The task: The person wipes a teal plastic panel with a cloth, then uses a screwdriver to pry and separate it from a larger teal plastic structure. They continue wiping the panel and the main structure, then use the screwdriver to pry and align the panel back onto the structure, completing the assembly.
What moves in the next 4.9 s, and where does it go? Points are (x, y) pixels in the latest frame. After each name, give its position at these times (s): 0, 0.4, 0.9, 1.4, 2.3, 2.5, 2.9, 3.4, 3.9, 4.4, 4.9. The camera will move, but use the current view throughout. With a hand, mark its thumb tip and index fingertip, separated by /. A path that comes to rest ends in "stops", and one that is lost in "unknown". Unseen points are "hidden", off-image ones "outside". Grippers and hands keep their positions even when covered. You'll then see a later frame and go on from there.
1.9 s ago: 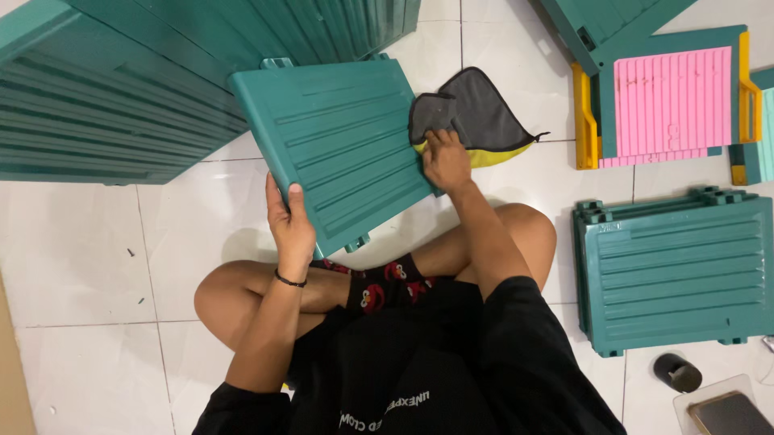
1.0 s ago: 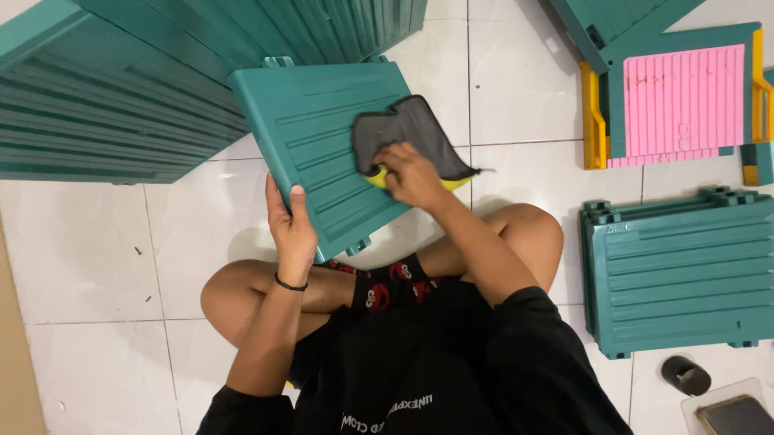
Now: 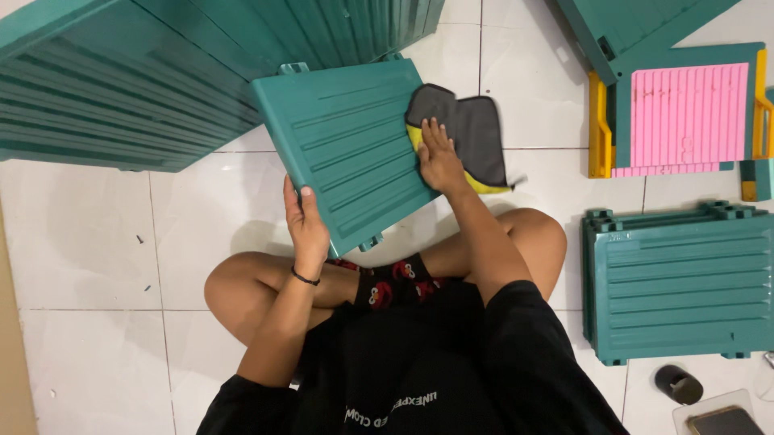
small teal ribbed plastic panel: (357, 151) (358, 153) (352, 165) (356, 167) (354, 177) (352, 178) (349, 174) (344, 179) (353, 182) (347, 184) (345, 180)
grey and yellow cloth: (466, 135) (336, 134) (444, 129) (349, 124) (423, 105) (459, 100) (406, 121) (402, 97) (316, 123) (404, 79) (444, 110)
left hand: (306, 189)/(295, 167) (309, 192)/(296, 170) (309, 186)/(299, 168) (319, 197)/(294, 157) (317, 209)/(290, 173) (314, 209)/(290, 173) (312, 206)/(288, 176) (308, 208)/(281, 176) stops
right hand: (420, 143)/(422, 118) (322, 188)/(298, 162) (402, 141)/(397, 112) (341, 175)/(310, 154) (392, 146)/(376, 127) (415, 132)/(406, 112) (370, 160)/(358, 143) (380, 129)/(368, 98) (291, 180)/(255, 147) (381, 103)/(381, 79) (423, 136)/(423, 126)

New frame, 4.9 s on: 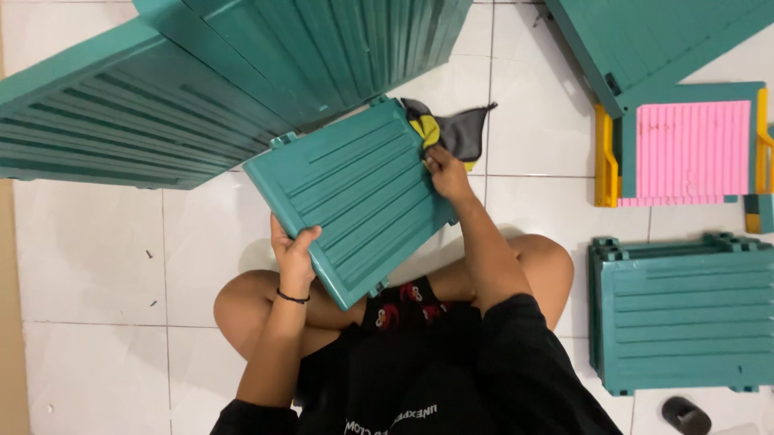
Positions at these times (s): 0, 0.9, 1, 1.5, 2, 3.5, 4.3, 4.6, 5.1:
grey and yellow cloth: (450, 133) (360, 238) (372, 216) (391, 228) (424, 207) (395, 209) (393, 209) (447, 173) (409, 192)
left hand: (316, 228)/(294, 199) (312, 221)/(300, 208) (312, 222)/(298, 209) (317, 225)/(302, 212) (319, 225)/(305, 215) (326, 225)/(307, 213) (323, 223)/(303, 210) stops
right hand: (429, 157)/(429, 147) (361, 320)/(344, 303) (378, 285)/(364, 265) (383, 289)/(369, 283) (407, 266)/(398, 250) (389, 268)/(372, 253) (386, 261)/(367, 252) (421, 217)/(404, 197) (388, 236)/(368, 217)

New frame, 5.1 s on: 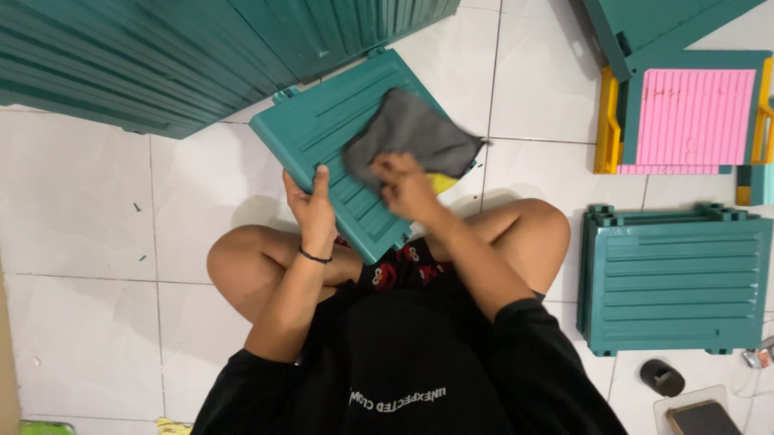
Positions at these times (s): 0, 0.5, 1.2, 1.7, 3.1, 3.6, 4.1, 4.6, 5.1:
small teal ribbed plastic panel: (358, 150) (364, 146) (361, 151) (365, 148) (424, 128) (433, 101) (431, 90) (425, 88) (415, 87)
grey and yellow cloth: (414, 140) (387, 132) (410, 109) (373, 112) (553, 138) (536, 69) (594, 27) (570, 60) (554, 49)
left hand: (323, 168)/(299, 152) (296, 167)/(301, 154) (299, 166)/(300, 151) (298, 168)/(304, 155) (409, 148)/(411, 137) (401, 114)/(390, 79) (369, 102)/(351, 87) (331, 105)/(318, 90) (323, 137)/(312, 116)
right hand: (390, 186)/(371, 165) (380, 191)/(360, 176) (393, 163)/(370, 130) (376, 175)/(347, 151) (462, 110)/(474, 113) (411, 62)/(427, 76) (536, 6)/(535, 24) (617, 63)/(607, 34) (547, 45)/(530, 22)

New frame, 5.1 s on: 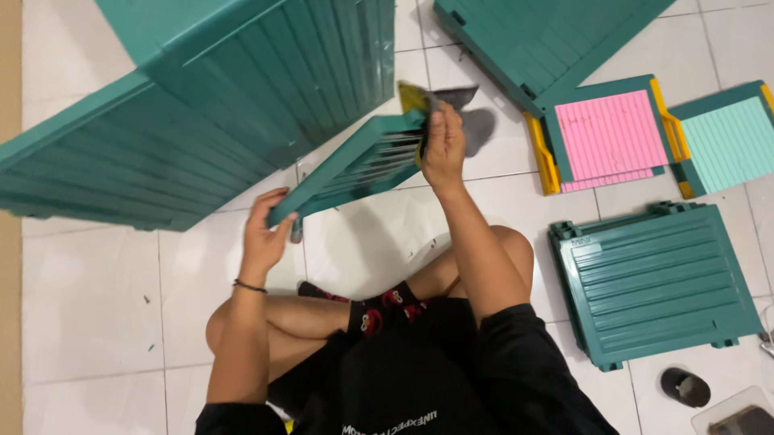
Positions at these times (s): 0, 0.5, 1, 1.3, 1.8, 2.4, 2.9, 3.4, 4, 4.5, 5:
small teal ribbed plastic panel: (357, 163) (354, 202) (423, 176) (422, 188) (385, 183) (385, 173) (394, 164) (390, 168) (390, 172) (392, 175) (388, 178)
grey and yellow cloth: (445, 118) (408, 151) (349, 184) (362, 196) (435, 171) (393, 146) (370, 159) (373, 155) (447, 105) (445, 166) (455, 124)
left hand: (296, 215)/(285, 201) (323, 230)/(315, 208) (350, 224)/(341, 206) (354, 230)/(343, 208) (330, 218)/(325, 204) (327, 212)/(326, 208) (327, 211)/(324, 204) (325, 207)/(322, 203) (325, 208)/(324, 199) (325, 207)/(323, 201) (324, 215)/(321, 204)
right hand: (437, 117)/(424, 106) (341, 185)/(349, 174) (306, 238)/(295, 217) (323, 235)/(307, 225) (477, 175)/(492, 165) (403, 169)/(386, 150) (397, 185)/(365, 168) (399, 185)/(375, 162) (454, 134)/(436, 118) (465, 155)/(462, 132) (470, 121)/(468, 98)

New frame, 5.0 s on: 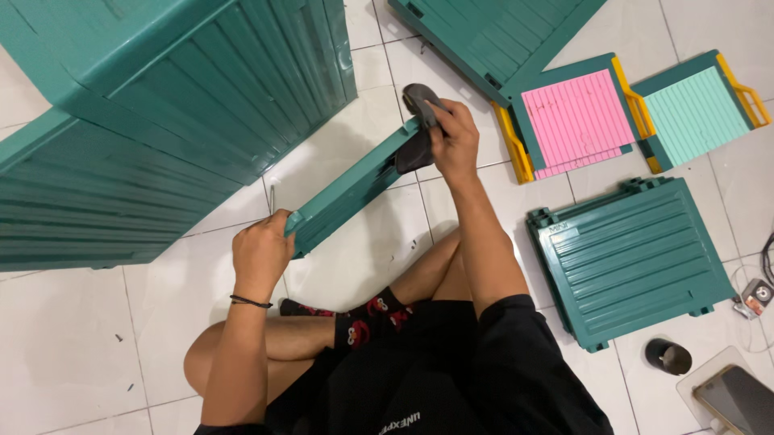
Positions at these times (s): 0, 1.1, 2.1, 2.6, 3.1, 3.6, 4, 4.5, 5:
small teal ribbed plastic panel: (354, 187) (368, 195) (362, 213) (362, 215) (363, 199) (296, 249) (305, 219) (357, 187) (359, 184)
grey and yellow cloth: (417, 127) (346, 180) (377, 175) (425, 138) (440, 142) (373, 167) (357, 191) (347, 188) (376, 147)
left hand: (291, 232)/(288, 221) (331, 242)/(301, 206) (309, 248)/(313, 232) (298, 251)/(305, 232) (292, 241)/(295, 225) (348, 222)/(328, 203) (305, 238)/(311, 217) (299, 243)/(295, 243) (296, 246)/(291, 244)
right hand: (432, 122)/(426, 100) (348, 189)/(341, 189) (380, 201)/(376, 193) (437, 145)/(432, 133) (455, 150)/(454, 133) (377, 173)/(376, 159) (383, 190)/(369, 172) (366, 209)/(343, 193) (387, 174)/(365, 152)

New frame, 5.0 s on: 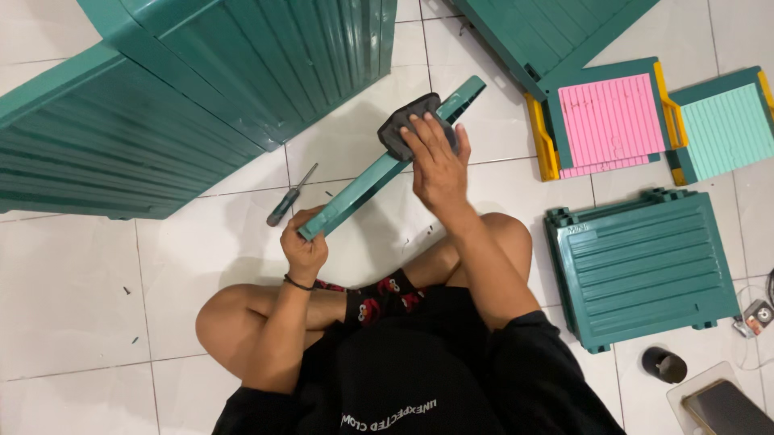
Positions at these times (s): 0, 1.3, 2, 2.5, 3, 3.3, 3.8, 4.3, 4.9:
small teal ribbed plastic panel: (389, 163) (381, 163) (555, 173) (613, 167) (716, 256) (711, 287) (645, 298) (554, 261) (554, 261)
grey and yellow cloth: (414, 127) (465, 185) stops
large teal plastic cabinet with door: (206, 94) (206, 94) (206, 94) (206, 94) (206, 94) (206, 94) (206, 94) (206, 94) (252, 59)
left hand: (319, 219)/(314, 217) (371, 239)/(367, 245) (366, 200)/(363, 175) (425, 203)/(426, 176) (436, 201)/(433, 188) (403, 200)/(400, 188) (233, 199)/(227, 188) (29, 179)/outside (44, 211)/(17, 211)
right hand: (422, 156)/(404, 130) (464, 192)/(449, 166) (498, 228)/(503, 209) (497, 241)/(522, 226) (619, 315)/(630, 316) (636, 342)/(654, 341) (642, 324)/(666, 326) (333, 218)/(328, 197) (290, 216)/(286, 197)

